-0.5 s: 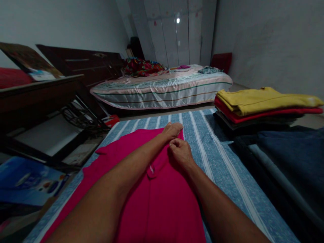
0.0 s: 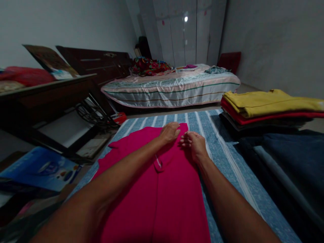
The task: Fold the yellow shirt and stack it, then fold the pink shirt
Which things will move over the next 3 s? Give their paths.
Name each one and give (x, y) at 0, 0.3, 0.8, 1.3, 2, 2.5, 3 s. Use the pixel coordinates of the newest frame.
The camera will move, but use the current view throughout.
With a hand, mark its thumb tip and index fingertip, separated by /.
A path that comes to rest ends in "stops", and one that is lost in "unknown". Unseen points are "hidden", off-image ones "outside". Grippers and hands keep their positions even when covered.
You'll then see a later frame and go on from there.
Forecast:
pink shirt: (148, 186) (145, 181) (146, 190) (146, 190) (146, 190) (146, 190) (143, 170)
left hand: (179, 131)/(181, 131) (188, 185)/(189, 169) (201, 232)/(197, 191) outside/(196, 238) outside outside (183, 148)/(188, 149)
right hand: (187, 133)/(186, 135) (191, 130)/(189, 134) (202, 128)/(197, 132) (178, 166)/(179, 160) (180, 224)/(182, 195) outside/(176, 218) outside/(167, 216)

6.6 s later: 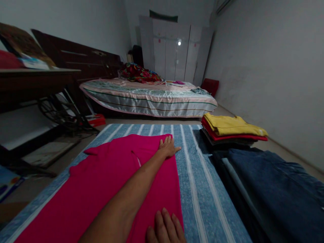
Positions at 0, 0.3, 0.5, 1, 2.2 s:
left hand: (181, 148)/(173, 140) (183, 145)/(175, 138) (183, 144)/(175, 138) (191, 170)/(181, 156) unknown

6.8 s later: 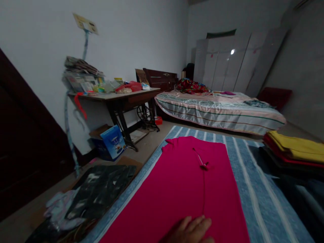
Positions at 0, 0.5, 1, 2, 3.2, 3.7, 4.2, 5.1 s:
pink shirt: (185, 186) (192, 178) (190, 173) (188, 173) stops

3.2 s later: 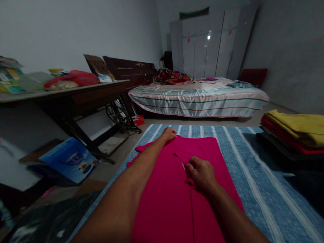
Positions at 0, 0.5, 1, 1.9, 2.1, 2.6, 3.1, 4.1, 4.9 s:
left hand: (174, 138)/(176, 135) (174, 136)/(176, 131) (177, 137)/(175, 137) (173, 145)/(178, 144) (172, 152)/(175, 153) (170, 155)/(173, 155) (169, 153)/(170, 149) (176, 138)/(176, 141) (169, 139)/(165, 140)

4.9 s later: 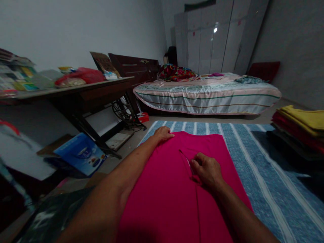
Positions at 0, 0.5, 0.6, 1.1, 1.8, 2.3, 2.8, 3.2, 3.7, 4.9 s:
pink shirt: (177, 185) (177, 185) (176, 185) (177, 185) (177, 185) (177, 185) (180, 185) (183, 186) (186, 184) (183, 183)
left hand: (173, 135)/(170, 136) (171, 138)/(166, 138) (169, 139)/(165, 138) (168, 136)/(166, 137) (166, 140)/(166, 139) (165, 138)/(167, 137) (181, 147)/(177, 140) stops
right hand: (193, 160)/(194, 164) (193, 161)/(194, 164) (194, 161)/(194, 164) (194, 160)/(194, 164) (194, 160)/(194, 164) (194, 161)/(194, 164) (194, 161)/(195, 166) (194, 144)/(194, 147) (188, 134)/(187, 133) (181, 134)/(181, 134)

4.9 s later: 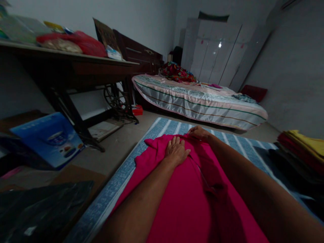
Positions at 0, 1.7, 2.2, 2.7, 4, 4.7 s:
left hand: (189, 150)/(183, 141) (166, 134)/(167, 133) (167, 134)/(168, 134) (167, 134)/(169, 135) (187, 143)/(184, 141) (185, 143)/(184, 137)

